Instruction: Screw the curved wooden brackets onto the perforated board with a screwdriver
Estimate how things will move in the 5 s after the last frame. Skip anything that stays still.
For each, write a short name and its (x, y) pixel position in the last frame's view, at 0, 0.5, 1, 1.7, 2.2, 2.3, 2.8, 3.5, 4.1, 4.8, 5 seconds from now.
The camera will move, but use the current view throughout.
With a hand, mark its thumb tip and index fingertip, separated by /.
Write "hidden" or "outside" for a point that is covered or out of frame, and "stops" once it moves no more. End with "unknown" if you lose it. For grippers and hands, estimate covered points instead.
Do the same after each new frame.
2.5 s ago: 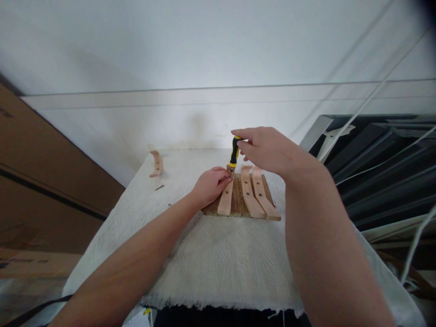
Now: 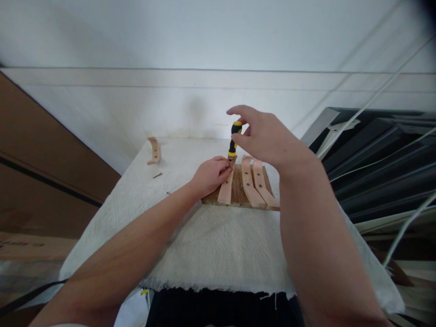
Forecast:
right hand: (236, 132)/(228, 118) (235, 133)/(227, 125) (228, 132)/(233, 133) (238, 133)/(229, 128) (236, 137)/(227, 128) (236, 136)/(230, 131) (233, 132)/(223, 121) (241, 132)/(230, 128) (243, 133)/(228, 129) (241, 137)/(229, 135) (240, 137)/(228, 135)

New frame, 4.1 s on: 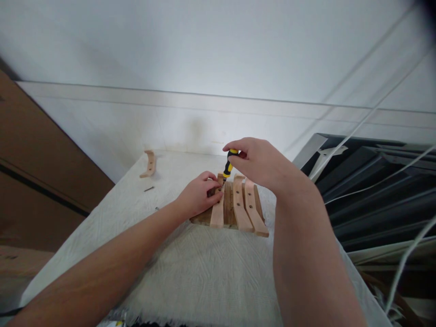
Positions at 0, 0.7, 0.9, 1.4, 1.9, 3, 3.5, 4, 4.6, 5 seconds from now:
left hand: (222, 193)/(222, 190) (223, 189)/(222, 190) (221, 188)/(222, 189) (222, 188)/(220, 190) (222, 188)/(221, 190) (211, 199)/(221, 188) (215, 198)/(223, 189) (221, 201)/(224, 190) stops
right hand: (233, 155)/(220, 150) (231, 158)/(220, 156) (230, 159)/(220, 155) (230, 159)/(222, 155) (224, 156)/(221, 150) (232, 159)/(224, 151) (221, 158)/(222, 158) (229, 158)/(223, 155) (234, 158)/(228, 158) (227, 154)/(226, 158)

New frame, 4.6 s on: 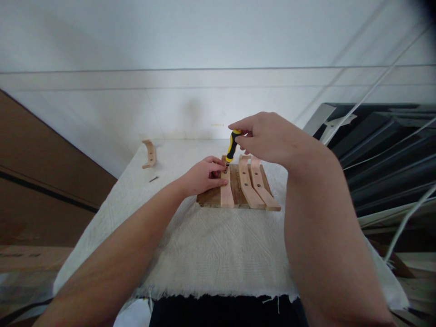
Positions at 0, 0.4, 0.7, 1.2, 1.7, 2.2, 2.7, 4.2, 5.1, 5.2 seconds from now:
right hand: (239, 137)/(232, 138) (231, 132)/(230, 138) (227, 133)/(232, 137) (234, 134)/(238, 139) (237, 137)/(235, 140) (226, 137)/(233, 140) stops

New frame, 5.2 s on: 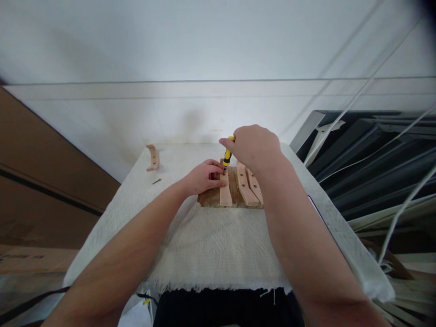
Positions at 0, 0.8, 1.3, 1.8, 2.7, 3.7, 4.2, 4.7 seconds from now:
right hand: (224, 141)/(232, 139) (233, 142)/(226, 141) (225, 144)/(231, 143) (225, 147)/(227, 147) (225, 146)/(224, 148) (224, 146)/(229, 151) (226, 148)/(228, 146) (221, 147)/(226, 148)

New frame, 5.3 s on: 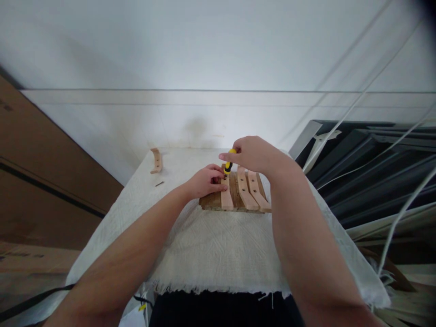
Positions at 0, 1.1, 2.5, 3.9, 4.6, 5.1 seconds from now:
yellow and black screwdriver: (230, 163) (232, 159) (233, 152) (252, 157) (180, 144) (81, 178)
left hand: (227, 189)/(226, 182) (227, 189)/(226, 181) (226, 188)/(228, 178) (225, 166)/(227, 169) (111, 129)/(122, 129) (90, 163)/(102, 162)
right hand: (223, 155)/(234, 158) (232, 152)/(232, 152) (235, 142)/(241, 146) (256, 148)/(259, 152) (181, 145)/(187, 141) (77, 164)/(95, 161)

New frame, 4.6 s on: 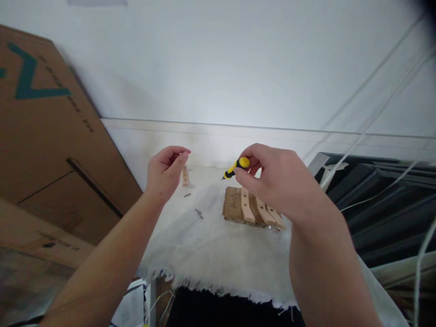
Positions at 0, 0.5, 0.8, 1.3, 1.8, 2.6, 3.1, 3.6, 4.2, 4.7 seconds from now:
yellow and black screwdriver: (235, 169) (162, 183) (195, 190) (192, 201) (211, 192) (260, 169) (255, 184) (267, 179) (261, 183) (260, 184)
small dark screw: (187, 194) (187, 194) (187, 194) (186, 198) (184, 192) (217, 196) (241, 199) (244, 198) stops
left hand: (186, 155)/(189, 155) (155, 173)/(160, 174) (175, 189)/(179, 188) (187, 198)/(186, 197) (183, 194)/(186, 194) (242, 192)/(240, 192) (245, 201)/(245, 202) stops
right hand: (238, 170)/(238, 168) (165, 174)/(169, 173) (199, 176)/(197, 178) (198, 187)/(197, 185) unknown

